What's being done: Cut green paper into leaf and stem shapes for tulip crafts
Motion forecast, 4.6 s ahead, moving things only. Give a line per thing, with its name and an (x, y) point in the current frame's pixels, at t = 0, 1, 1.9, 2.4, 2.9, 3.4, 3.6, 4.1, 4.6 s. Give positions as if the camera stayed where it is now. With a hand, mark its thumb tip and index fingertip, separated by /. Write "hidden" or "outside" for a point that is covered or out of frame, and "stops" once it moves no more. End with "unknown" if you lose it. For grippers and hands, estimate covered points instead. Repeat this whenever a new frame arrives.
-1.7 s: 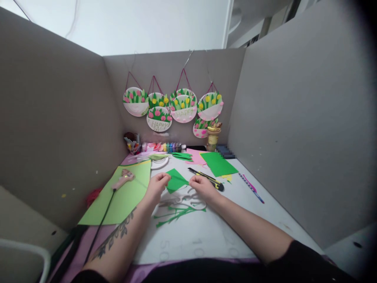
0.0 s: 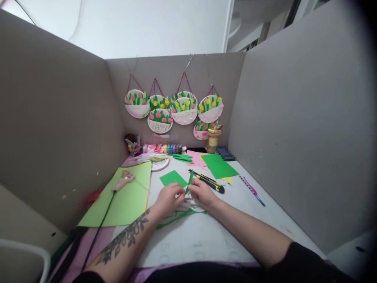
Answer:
green paper leaf: (190, 182) (189, 184) (183, 184) (183, 184) (188, 158) (184, 158) (182, 158) hidden hidden
white scissors: (186, 203) (186, 203) (186, 203) (186, 203) (186, 203) (186, 203) (186, 203) (182, 202) (185, 192)
left hand: (182, 195)/(184, 198) (178, 192)/(180, 195) (176, 182)/(176, 187) (173, 181)/(172, 184) (170, 180)/(170, 182) (172, 183)/(175, 186) (169, 187)/(172, 186) (167, 192)/(171, 193) (162, 186)/(167, 186)
right hand: (187, 187)/(192, 190) (195, 176)/(200, 177) (191, 181)/(193, 179) (191, 181)/(195, 178) (195, 160)/(198, 158) (189, 154)/(188, 153) (187, 170)/(186, 170) (195, 204)/(189, 198) (198, 194)/(195, 190)

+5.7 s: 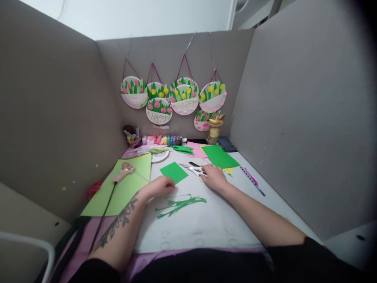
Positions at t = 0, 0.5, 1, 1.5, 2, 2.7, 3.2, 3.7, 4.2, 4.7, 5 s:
white scissors: (193, 169) (198, 170) (198, 170) (198, 170) (198, 170) (198, 170) (192, 167) (204, 167) stops
left hand: (171, 190)/(174, 192) (174, 182)/(176, 184) (171, 180)/(172, 184) (170, 179)/(171, 183) (171, 180)/(172, 183) (173, 181)/(173, 183) (172, 180)/(172, 183) (174, 180)/(174, 183) (171, 179)/(171, 183) (169, 179)/(169, 182) (169, 178)/(168, 181)
right hand: (202, 175)/(202, 172) (193, 186)/(186, 185) (183, 178)/(183, 180) (181, 175)/(182, 177) (182, 177)/(182, 179) (183, 178)/(183, 179) (197, 171)/(191, 170) (183, 179)/(182, 177) (185, 177)/(184, 179) (187, 174)/(186, 177) (187, 175)/(186, 176)

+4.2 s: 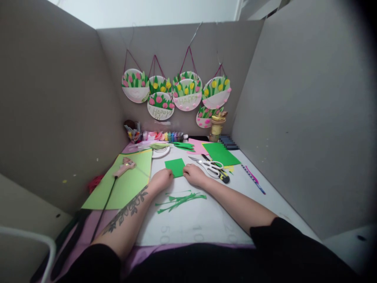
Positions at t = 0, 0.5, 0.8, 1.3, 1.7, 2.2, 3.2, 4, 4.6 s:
left hand: (171, 175)/(171, 178) (170, 174)/(169, 178) (170, 174)/(168, 177) (169, 176)/(169, 178) (172, 175)/(171, 178) (171, 174)/(170, 177) (176, 177)/(178, 179) (164, 180)/(165, 184) (169, 175)/(172, 176)
right hand: (185, 173)/(184, 175) (187, 171)/(186, 173) (187, 171)/(186, 172) (187, 172)/(186, 173) (184, 172)/(184, 174) (183, 172)/(183, 172) (191, 168)/(188, 166) (192, 177)/(191, 179) (183, 183)/(173, 179)

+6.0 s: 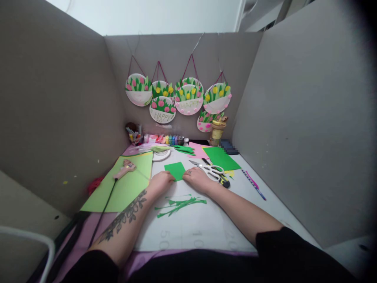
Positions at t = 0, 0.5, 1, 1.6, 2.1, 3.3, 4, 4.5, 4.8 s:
left hand: (172, 181)/(175, 183) (174, 180)/(175, 184) (174, 180)/(175, 183) (175, 179)/(175, 182) (173, 178)/(173, 182) (175, 181)/(175, 182) (172, 182)/(172, 185) (163, 184)/(164, 187) (165, 172)/(170, 172)
right hand: (186, 180)/(184, 180) (184, 181)/(184, 181) (183, 180)/(184, 181) (182, 178)/(182, 180) (184, 175)/(184, 178) (187, 174)/(186, 172) (187, 181)/(184, 182) (192, 180)/(191, 182) (192, 180)/(191, 182)

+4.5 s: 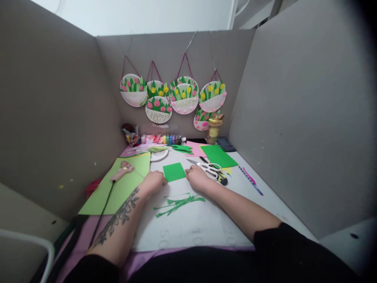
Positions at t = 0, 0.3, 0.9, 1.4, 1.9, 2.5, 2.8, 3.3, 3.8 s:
left hand: (161, 184)/(163, 187) (164, 172)/(168, 171) (165, 177)/(170, 178) (167, 178)/(169, 180) (167, 180)/(172, 180) (171, 182)/(171, 185) (167, 182)/(164, 185) (167, 183)/(165, 187) (177, 180)/(175, 182)
right hand: (190, 179)/(189, 181) (190, 179)/(189, 181) (190, 172)/(186, 173) (184, 174)/(183, 176) (182, 178)/(177, 177) (187, 180)/(187, 182) (186, 181)/(185, 181) (181, 185)/(175, 182) (189, 181)/(187, 182)

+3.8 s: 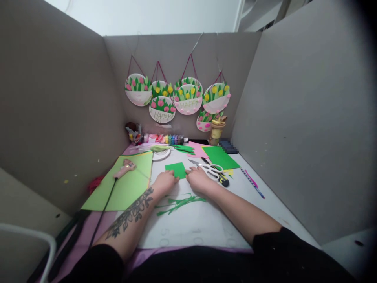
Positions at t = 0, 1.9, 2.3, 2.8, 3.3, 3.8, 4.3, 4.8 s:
black and yellow utility knife: (217, 175) (216, 173) (216, 167) (226, 152) (196, 170) (200, 175) stops
left hand: (178, 180)/(176, 181) (172, 179)/(171, 179) (168, 177)/(166, 180) (170, 177)/(168, 179) (168, 178)/(171, 179) (176, 179)/(181, 178) (179, 179)/(181, 178) (179, 179)/(181, 179)
right hand: (190, 181)/(188, 182) (221, 183)/(218, 164) (221, 177)/(217, 162) (219, 157)/(223, 151) (197, 179)/(196, 168) (208, 178)/(198, 170) (210, 178)/(198, 172) (209, 179)/(197, 173)

